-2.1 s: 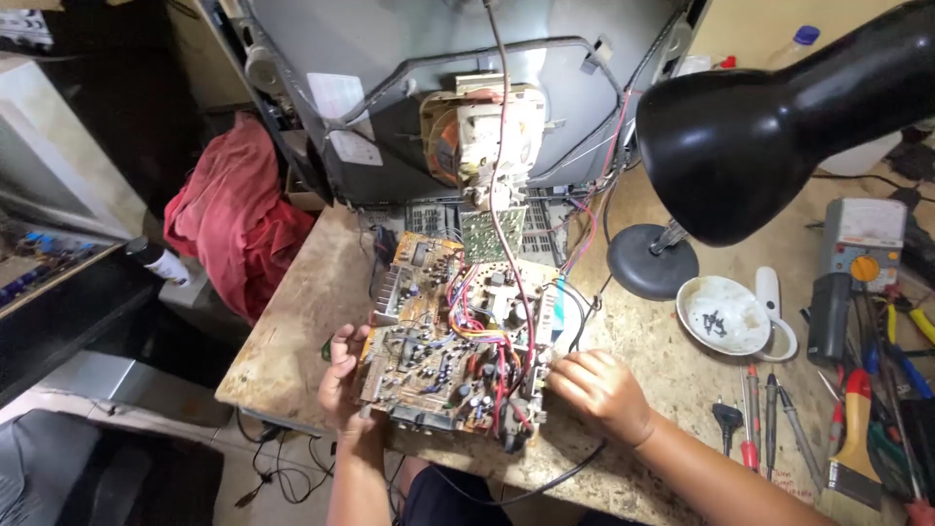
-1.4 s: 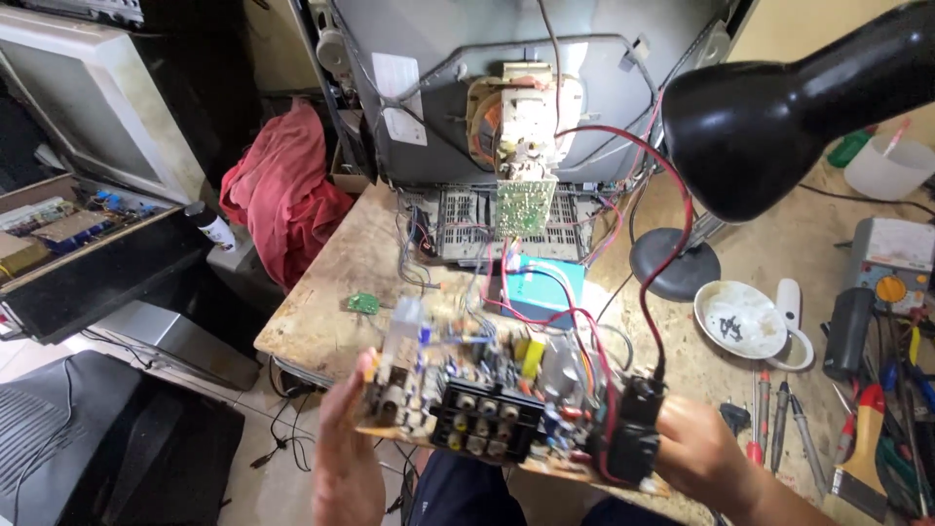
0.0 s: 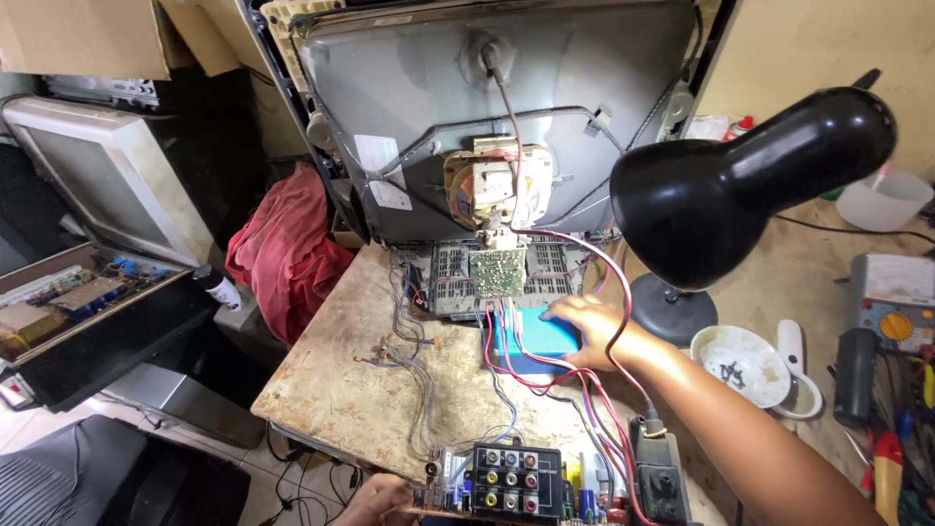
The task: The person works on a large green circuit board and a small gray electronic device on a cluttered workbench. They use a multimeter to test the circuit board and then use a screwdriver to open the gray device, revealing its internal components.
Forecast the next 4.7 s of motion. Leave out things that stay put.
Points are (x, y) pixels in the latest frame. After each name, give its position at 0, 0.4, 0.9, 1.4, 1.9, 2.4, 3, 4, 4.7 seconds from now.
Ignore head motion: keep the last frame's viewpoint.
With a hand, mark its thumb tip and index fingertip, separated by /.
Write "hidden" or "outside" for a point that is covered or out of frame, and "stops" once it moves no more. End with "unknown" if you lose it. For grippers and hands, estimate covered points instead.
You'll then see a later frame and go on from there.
large green circuit board: (548, 489) (546, 467) (551, 446) (536, 411) (529, 401) (530, 381) (528, 393) stops
paintbrush with red-tipped handle: (887, 479) (887, 479) (887, 479) (887, 479) (887, 479) (887, 479) outside (582, 488) outside
flat blue box: (532, 339) (564, 338) (564, 338) (564, 338) (564, 338) hidden hidden hidden hidden
left hand: (412, 479)/(383, 508) (422, 480)/(419, 470) (427, 434)/(432, 419) (440, 368)/(438, 354) (434, 430)/(435, 413) (442, 412)/(444, 401) outside (414, 410)/(391, 393) (435, 410)/(404, 390)
right hand: (562, 364)/(545, 320) (633, 290)/(592, 264) (656, 254)/(654, 273) (601, 248)/(579, 254) (624, 413)/(621, 388) (624, 384)/(620, 363) (853, 504)/outside (593, 459)/(589, 427) outside

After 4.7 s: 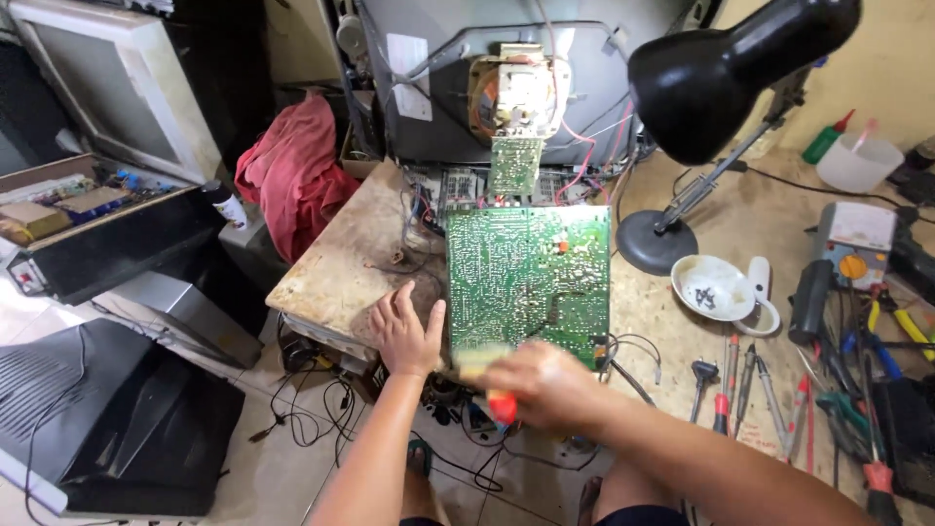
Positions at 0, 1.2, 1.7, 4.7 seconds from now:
paintbrush with red-tipped handle: (489, 377) (686, 330) (694, 468) (807, 391)
left hand: (438, 304)/(411, 286) (412, 304)/(402, 293) (411, 303)/(398, 292) (579, 400)/(570, 373)
right hand: (501, 403)/(483, 388) (670, 337)/(662, 323) (664, 493)/(648, 463) (793, 392)/(815, 363)

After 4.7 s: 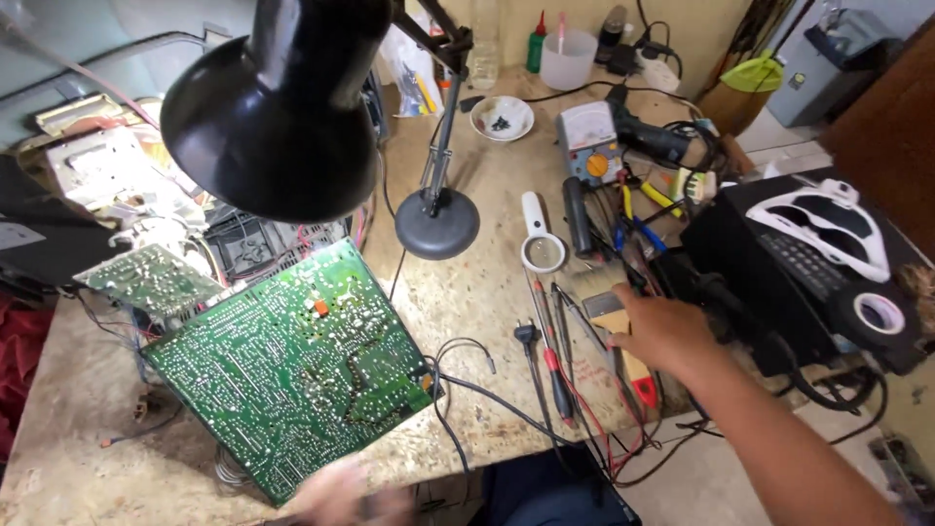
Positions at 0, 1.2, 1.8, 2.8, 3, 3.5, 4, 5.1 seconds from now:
paintbrush with red-tipped handle: (619, 329) hidden (624, 217) stops
black digital multimeter: (579, 216) (591, 199) (545, 226) (476, 278) (192, 498) outside outside (292, 522)
left hand: (438, 472)/(416, 448) (587, 396)/(559, 363) (593, 259)/(560, 239) (587, 340)/(533, 230) (427, 418)/(390, 476) unknown
right hand: (611, 333)/(616, 292) (584, 206)/(587, 207) (619, 316)/(626, 293) (698, 446)/(664, 450) (721, 480)/(702, 476) (809, 117)/(802, 99) unknown

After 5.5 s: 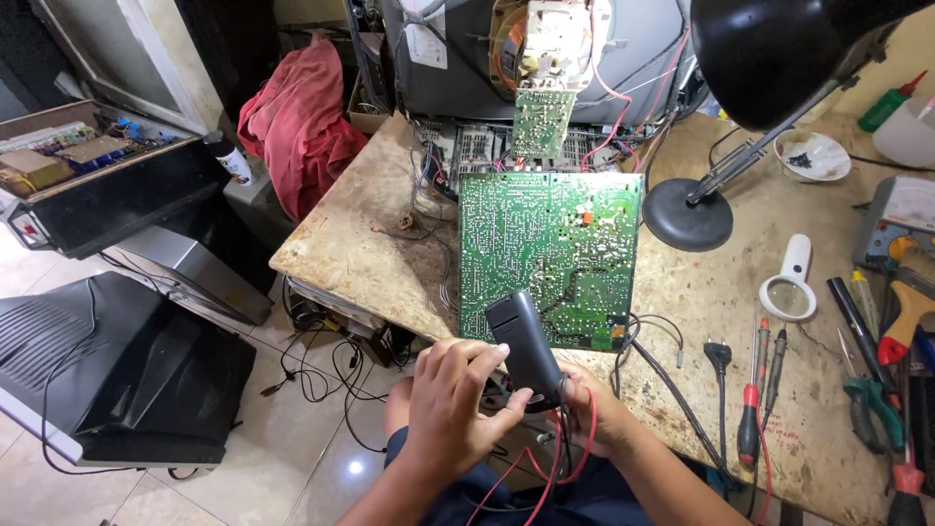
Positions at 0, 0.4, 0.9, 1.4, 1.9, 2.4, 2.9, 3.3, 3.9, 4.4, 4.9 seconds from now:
paintbrush with red-tipped handle: (909, 310) (909, 310) (909, 310) (909, 310) (909, 310) (909, 310) (931, 309) outside outside stops
black digital multimeter: (523, 348) (524, 344) (401, 309) (350, 250) (366, 242) (357, 243) stops
gray analog multimeter: (898, 224) (898, 224) (898, 224) (898, 224) (898, 224) (898, 224) (898, 224) (898, 224) (920, 215) outside outside
left hand: (525, 387)/(500, 352) (481, 378)/(470, 386) (375, 273)/(409, 285) (306, 203)/(348, 232) (384, 236)/(365, 241) (357, 218)/(354, 222) (526, 355)/(511, 335) (776, 484)/(816, 459) (760, 455)/(753, 414) (776, 426)/(773, 376) outside/(907, 200)
right hand: (557, 384)/(522, 373) (535, 394)/(523, 356) (428, 407)/(442, 376) (478, 385)/(483, 378) (496, 462)/(485, 450) (668, 416)/(655, 398) (919, 295)/outside outside (876, 221)/outside outside outside

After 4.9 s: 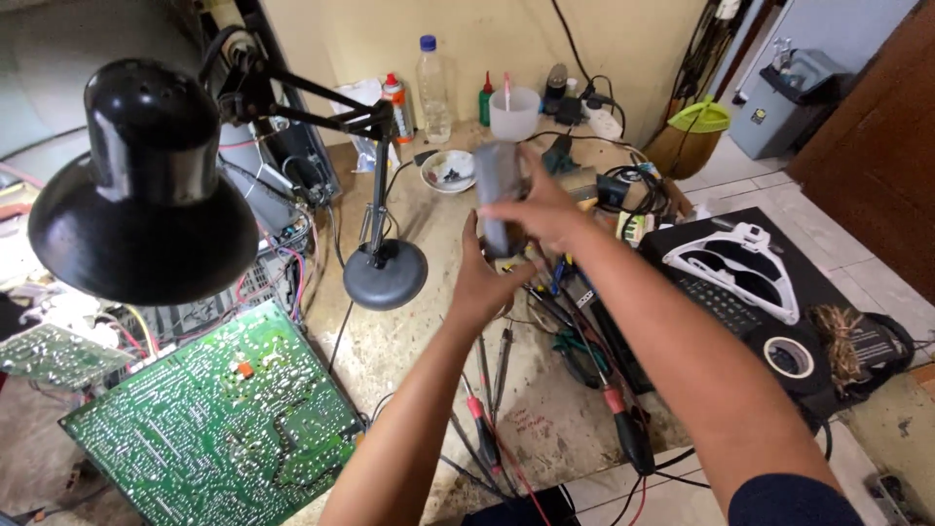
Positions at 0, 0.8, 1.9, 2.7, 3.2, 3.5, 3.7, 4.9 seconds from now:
gray analog multimeter: (500, 199) (477, 178) (466, 293) (377, 365) (394, 353) (440, 322) (455, 309) (451, 291)
small red and black screwdriver: (479, 419) (479, 419) (479, 419) (479, 419) (557, 412) hidden hidden (561, 409)
large red and black screwdriver: (619, 406) (609, 381) (565, 290) (582, 287) stops
red test lead: hidden (533, 495) (533, 495) (499, 410) (509, 412) (500, 378) (502, 359) (581, 521)
left hand: (544, 264)/(468, 206) (484, 180)/(471, 174) (473, 320)/(461, 281) (335, 375)/(381, 326) (348, 350)/(392, 325) (384, 304)/(443, 305) (407, 288)/(458, 288) (445, 332)/(418, 308)
right hand: (463, 209)/(512, 143) (605, 408)/(601, 376) (563, 291)/(558, 280) (488, 337)/(461, 326) (536, 386)/(538, 359) (506, 364)/(503, 351) (494, 353)/(504, 330) (574, 221)/(585, 222)

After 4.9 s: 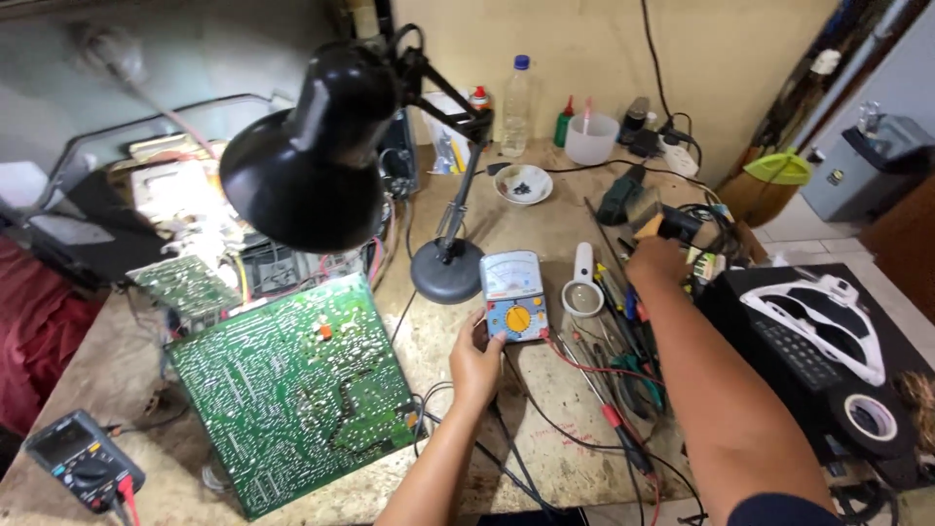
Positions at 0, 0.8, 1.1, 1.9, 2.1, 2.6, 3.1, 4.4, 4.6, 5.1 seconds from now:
paintbrush with red-tipped handle: (652, 231) (515, 329) (530, 332) (592, 273) (604, 291) stops
red test lead: (599, 371) (599, 371) (599, 371) (599, 371) (599, 371) (599, 371) (643, 498) (816, 352) hidden hidden
left hand: (503, 335)/(480, 307) (502, 331)/(484, 310) (504, 331)/(485, 310) (500, 334)/(481, 311) (502, 340)/(483, 317) (522, 382)/(510, 350) (530, 387)/(571, 355) (572, 404)/(566, 402) (567, 405)/(564, 401) (578, 432)/(565, 403)
right hand: (642, 249)/(652, 252) (517, 332)/(532, 331) (527, 302)/(540, 303) (588, 284)/(591, 273) (601, 310)/(593, 295) (541, 315)/(544, 309) (577, 386)/(582, 372) outside unknown

